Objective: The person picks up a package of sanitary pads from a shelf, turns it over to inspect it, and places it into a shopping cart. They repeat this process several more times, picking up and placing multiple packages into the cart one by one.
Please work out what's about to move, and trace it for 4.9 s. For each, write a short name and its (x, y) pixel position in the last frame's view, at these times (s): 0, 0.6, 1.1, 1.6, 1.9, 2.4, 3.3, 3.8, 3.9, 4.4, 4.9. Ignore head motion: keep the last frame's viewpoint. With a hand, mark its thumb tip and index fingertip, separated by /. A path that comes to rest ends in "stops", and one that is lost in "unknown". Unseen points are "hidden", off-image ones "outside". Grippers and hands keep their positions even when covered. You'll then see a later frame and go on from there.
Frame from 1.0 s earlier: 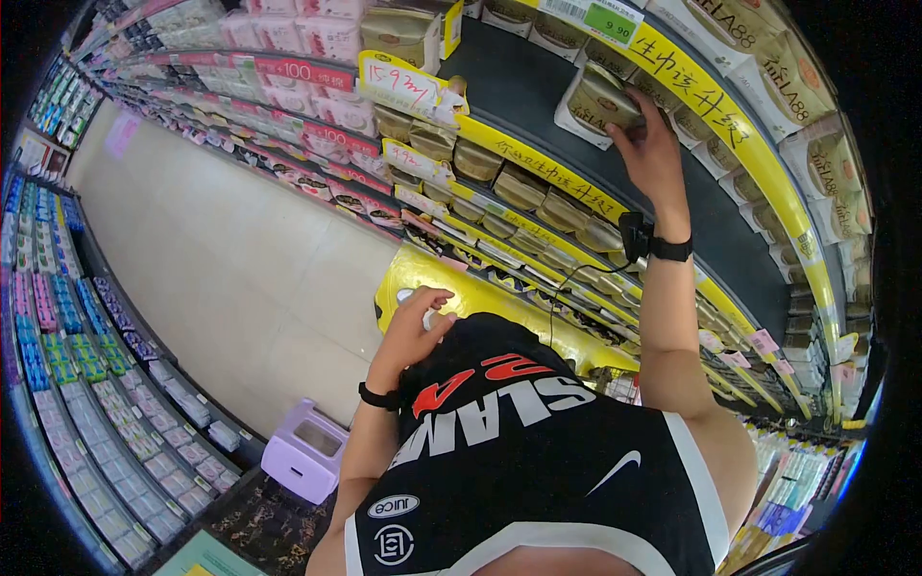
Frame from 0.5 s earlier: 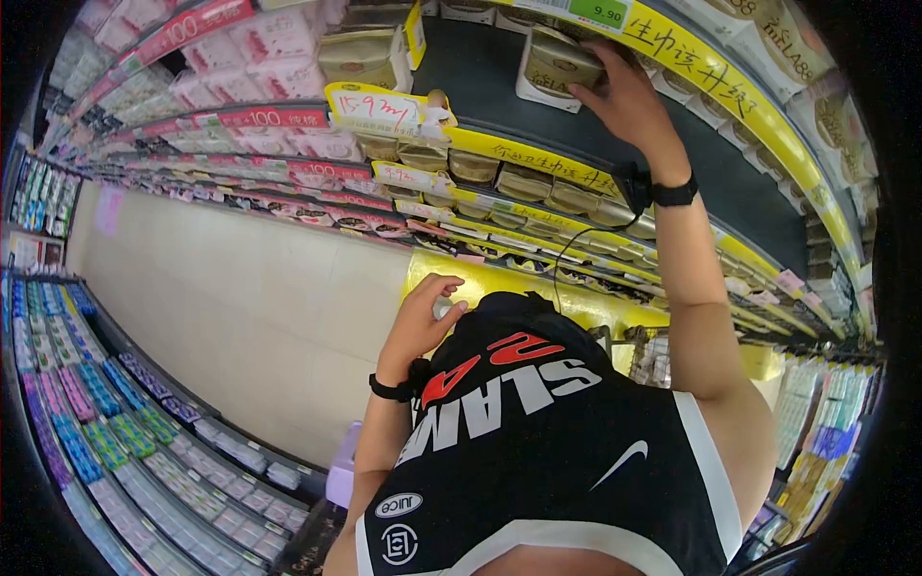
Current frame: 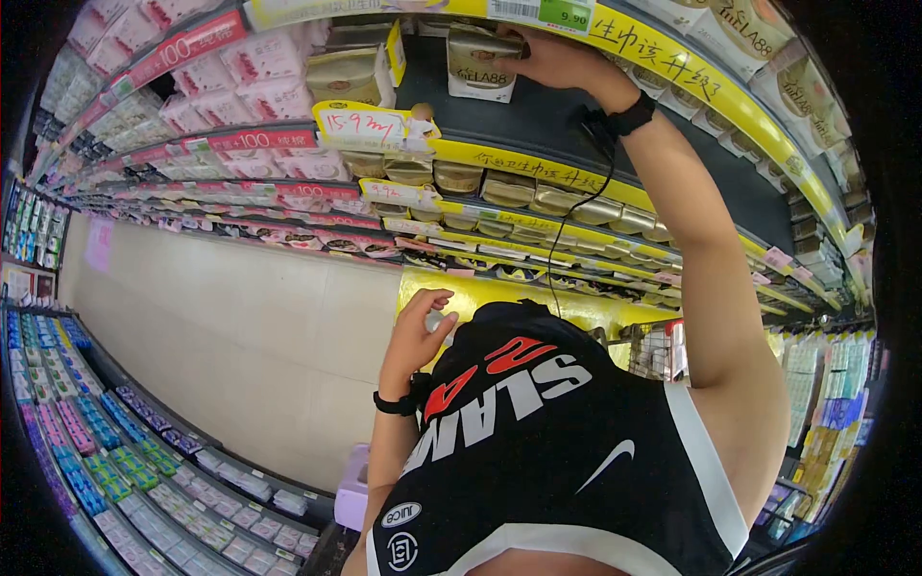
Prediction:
small gold and white sanitary pad pack: (483, 65) (438, 47) (429, 42) (417, 39) (409, 38) (396, 38) hidden hidden hidden hidden hidden
large gold and white sanitary pad pack: hidden hidden hidden hidden hidden hidden hidden (693, 405) (693, 405) (696, 411) (674, 398)
left hand: (457, 317)/(450, 296) (467, 334)/(461, 315) (483, 346)/(478, 326) (484, 347)/(476, 330) (483, 349)/(474, 332) (487, 347)/(481, 329) (581, 360)/(582, 343) (640, 373)/(644, 359) (655, 386)/(661, 374) (680, 447)/(685, 437) (676, 449)/(678, 436)
right hand: (493, 63)/(494, 28) (433, 34)/outside (425, 36)/(419, 2) (418, 36)/(410, 9) (405, 35)/(396, 10) (396, 39)/(384, 18) (573, 355)/(566, 338) (650, 369)/(652, 351) (657, 378)/(659, 366) (686, 412)/(683, 412) (665, 400)/(656, 410)

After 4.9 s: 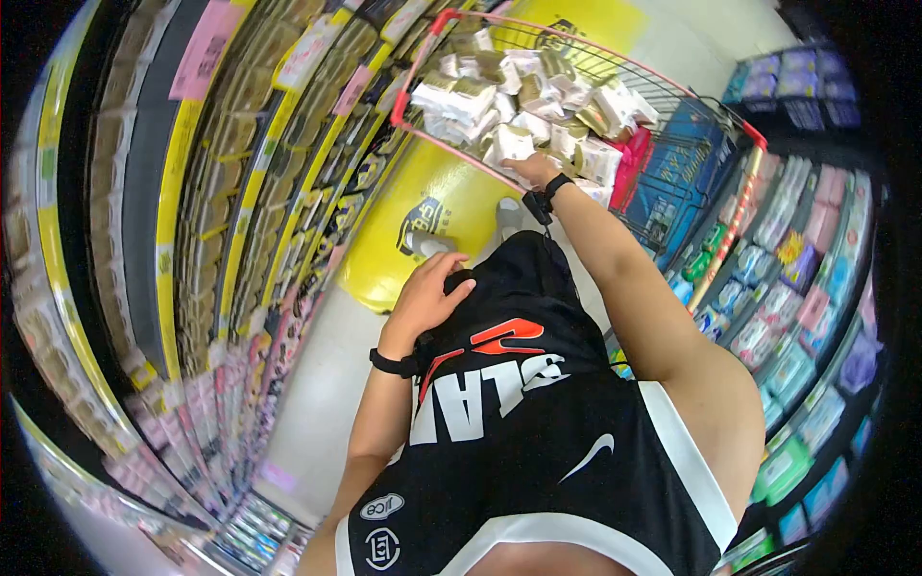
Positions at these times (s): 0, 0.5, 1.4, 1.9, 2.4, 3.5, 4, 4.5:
large gold and white sanitary pad pack: (511, 145) (504, 118) (296, 344) (290, 394) (80, 331) (14, 251) stops
left hand: (471, 284)/(464, 260) (444, 298)/(435, 274) (306, 348)/(300, 328) (321, 374)/(338, 369) (335, 369)/(335, 362) (304, 294)/(299, 287) (297, 272)/(293, 265) (298, 284)/(294, 275)
right hand: (499, 165)/(525, 170) (506, 135)/(520, 112) (322, 316)/(322, 302) (287, 389)/(274, 367) (82, 352)/(48, 337) unknown

